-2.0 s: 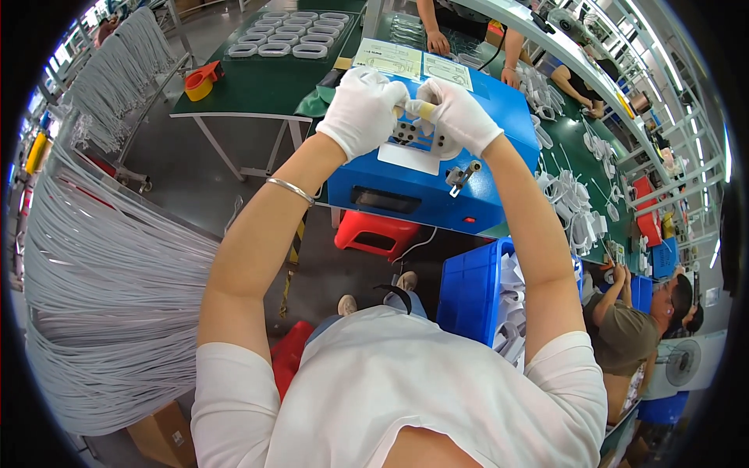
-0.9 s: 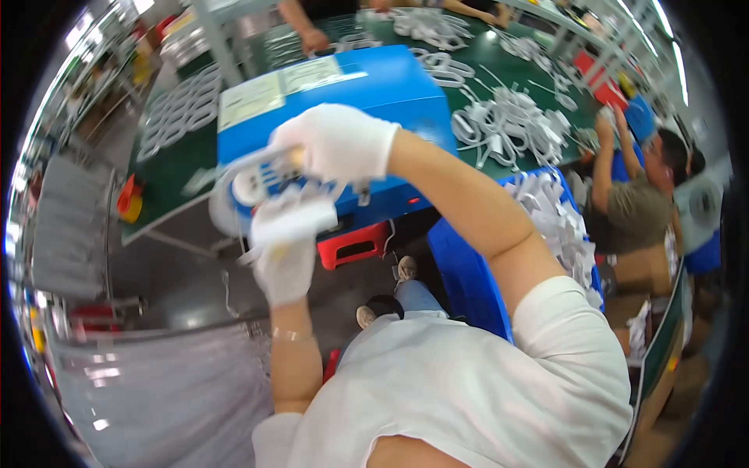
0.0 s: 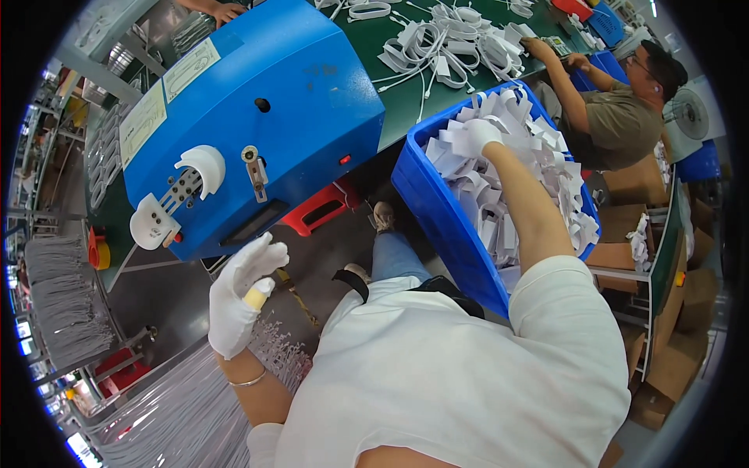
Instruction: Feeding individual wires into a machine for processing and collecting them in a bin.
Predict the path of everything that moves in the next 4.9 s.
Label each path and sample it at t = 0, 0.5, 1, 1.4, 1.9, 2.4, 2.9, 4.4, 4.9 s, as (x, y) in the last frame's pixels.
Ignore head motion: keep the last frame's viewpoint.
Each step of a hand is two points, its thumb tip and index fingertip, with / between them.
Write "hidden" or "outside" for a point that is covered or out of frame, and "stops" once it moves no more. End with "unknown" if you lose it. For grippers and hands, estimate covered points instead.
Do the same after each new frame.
white paper cable sleeve: (466, 140) (420, 162) (187, 234) (160, 206) (168, 196) (177, 192) (164, 206) stops
white cable: hidden hidden hidden hidden hidden hidden (118, 411) (265, 290) (260, 207)
left hand: (276, 282)/(264, 238) (258, 232)/(281, 212) (173, 236)/(149, 211) (140, 223)/(129, 211) (144, 234)/(161, 216) (211, 203)/(216, 190) (117, 398)/(123, 404) (194, 325)/(214, 321) (169, 250)/(173, 247)
right hand: (465, 135)/(468, 130) (445, 128)/(430, 123) (234, 157)/(210, 127) (205, 149)/(206, 136) (197, 150)/(191, 122) (171, 155)/(164, 145) (197, 150)/(176, 121) (346, 210)/(327, 186) (387, 171)/(388, 170)

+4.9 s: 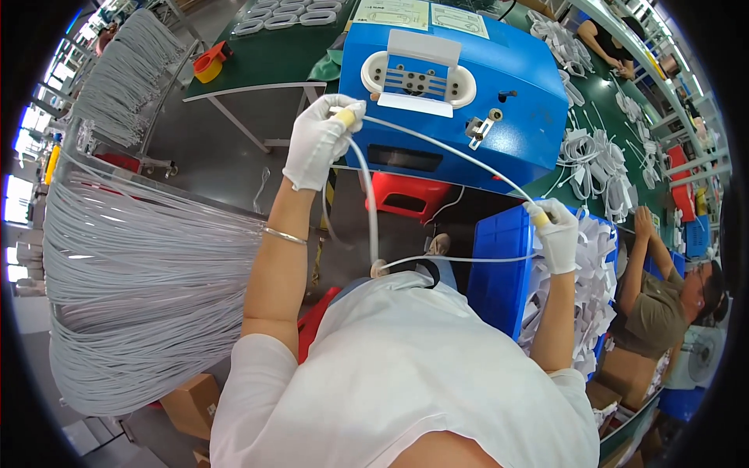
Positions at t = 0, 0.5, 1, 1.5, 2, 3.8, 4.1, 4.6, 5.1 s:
white cable: (451, 150) (483, 141) (519, 113) (522, 111) (525, 122) (459, 97) (419, 79) (407, 73) (424, 76)
left hand: (355, 104)/(357, 106) (363, 87)/(362, 84) (364, 92)/(356, 83) (319, 168)/(316, 151) (397, 214)/(404, 205) (421, 21)/(438, 23) (419, 35)/(430, 39) (373, 53)/(382, 43) (396, 56)/(407, 43)
right hand: (530, 207)/(529, 207) (542, 186)/(542, 185) (571, 129)/(568, 129) (568, 128)/(564, 128) (571, 154)/(568, 158) (515, 57)/(520, 55) (450, 10)/outside (445, 75)/(439, 61) (443, 30)/(432, 40)

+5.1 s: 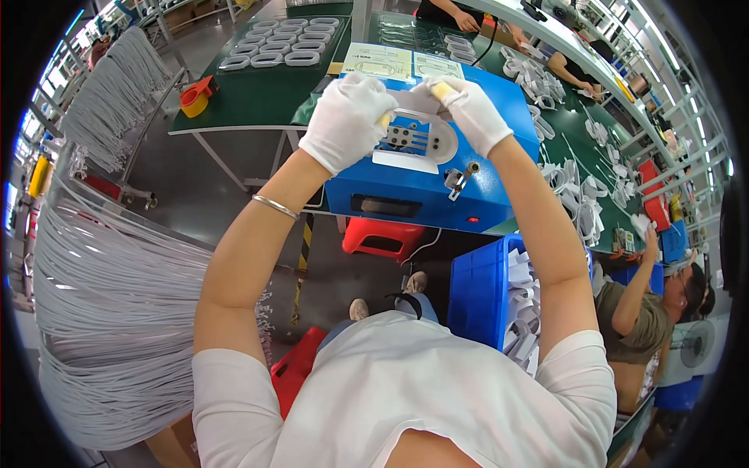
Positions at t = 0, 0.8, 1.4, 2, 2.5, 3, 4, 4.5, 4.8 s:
white paper cable sleeve: (408, 133) (399, 136) (406, 136) (407, 139) (397, 149) (541, 158) hidden hidden hidden
white cable: (407, 131) (396, 127) (402, 131) (404, 135) (389, 139) (540, 160) hidden hidden hidden
white paper cable sleeve: hidden hidden hidden hidden hidden hidden (548, 203) (456, 218) (426, 145)
left hand: (383, 112)/(394, 99) (382, 113)/(388, 102) (353, 117)/(352, 100) (348, 138)/(356, 116) (376, 170)/(398, 148) (425, 273)/(419, 223) (453, 190)/(459, 193) (428, 192)/(437, 172) (385, 125)/(383, 115)
right hand: (427, 85)/(416, 94) (419, 123)/(411, 116) (412, 101)/(418, 112) (410, 108)/(409, 106) (416, 130)/(408, 126) (543, 164)/(543, 167) (569, 240)/(569, 241) (504, 228)/(492, 219) (468, 153)/(472, 132)

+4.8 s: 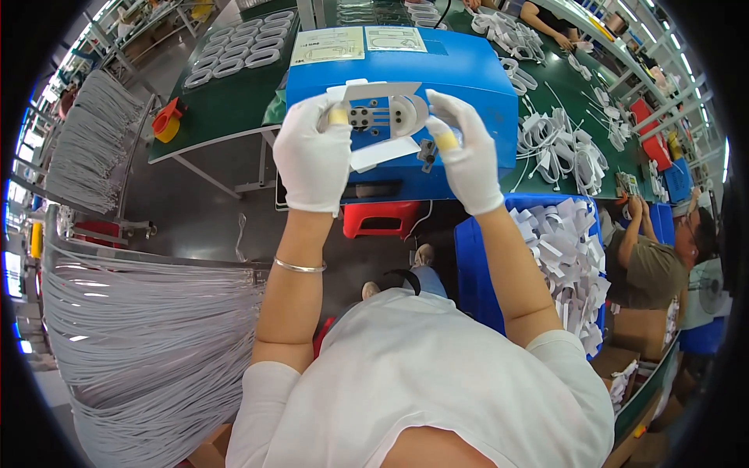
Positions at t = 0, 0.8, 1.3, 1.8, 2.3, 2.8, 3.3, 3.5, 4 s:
white paper cable sleeve: (379, 123) (359, 118) stops
white cable: hidden hidden hidden (98, 259) (378, 106) (491, 244) (334, 247) (301, 273) (405, 221)
left hand: (339, 110)/(334, 100) (337, 155)/(342, 149) (315, 161)/(317, 154) (114, 255)/(125, 247) (466, 276)/(459, 274) (382, 259)/(384, 239) (314, 434)/(297, 414) outside/(298, 457) (256, 266)/(278, 261)
right hand: (433, 120)/(434, 97) (385, 94)/(378, 69) (397, 93)/(387, 65) (417, 152)/(404, 136) (418, 169)/(390, 161) (610, 173)/(593, 175) (426, 204)/(434, 213) (406, 205)/(413, 216) (599, 196)/(588, 199)

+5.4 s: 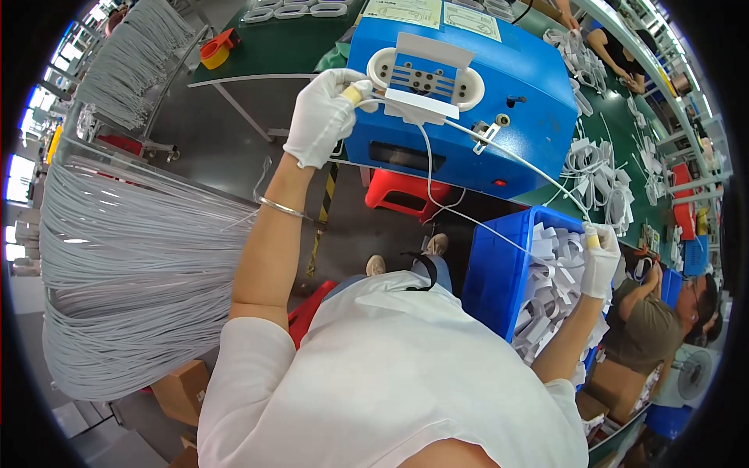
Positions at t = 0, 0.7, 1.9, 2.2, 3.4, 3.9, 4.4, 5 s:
white cable: (515, 159) (527, 137) (538, 115) (555, 119) (553, 137) (535, 138) (524, 131) (492, 117)
left hand: (367, 80)/(367, 84) (373, 85)/(368, 83) (303, 321)/(301, 330) (298, 331)/(298, 327) (357, 268)/(357, 280) (385, 267)/(389, 275) (411, 260)/(409, 268) (448, 250)/(455, 241)
right hand: (587, 225)/(587, 230) (611, 191)/(608, 194) (590, 140)/(585, 145) (591, 143)/(586, 150) (600, 171)/(595, 174) (575, 173)/(571, 182) (560, 159)/(556, 168) (531, 142)/(525, 158)

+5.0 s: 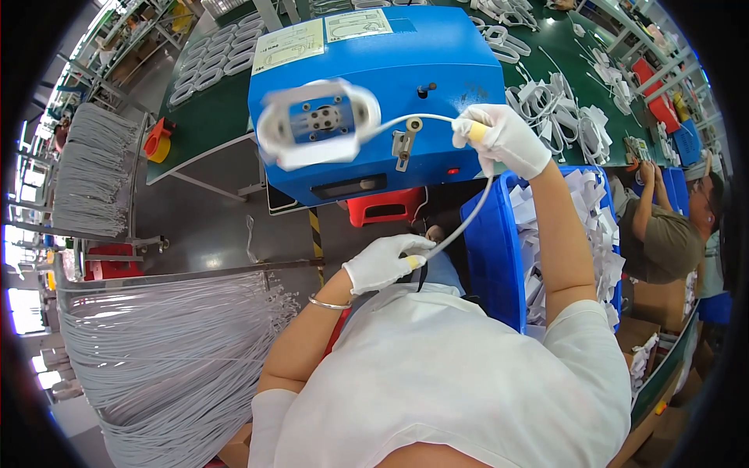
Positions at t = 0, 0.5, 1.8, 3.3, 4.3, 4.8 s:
white cable: (410, 116) (363, 127) (397, 61) (536, 140) (302, 109) (325, 121)
red plastic stool: (338, 330) (338, 330) (350, 378) (361, 322) hidden hidden
left hand: (421, 260)/(428, 247) (359, 247)/(366, 231) (370, 365)/(362, 360) (365, 289)/(365, 292) (362, 289)/(360, 292) (251, 133)/(284, 118)
right hand: (455, 127)/(458, 144) (465, 122)/(464, 125) (444, 232)/(450, 239) (429, 238)/(435, 244) (388, 283)/(394, 291) (372, 279)/(368, 288)

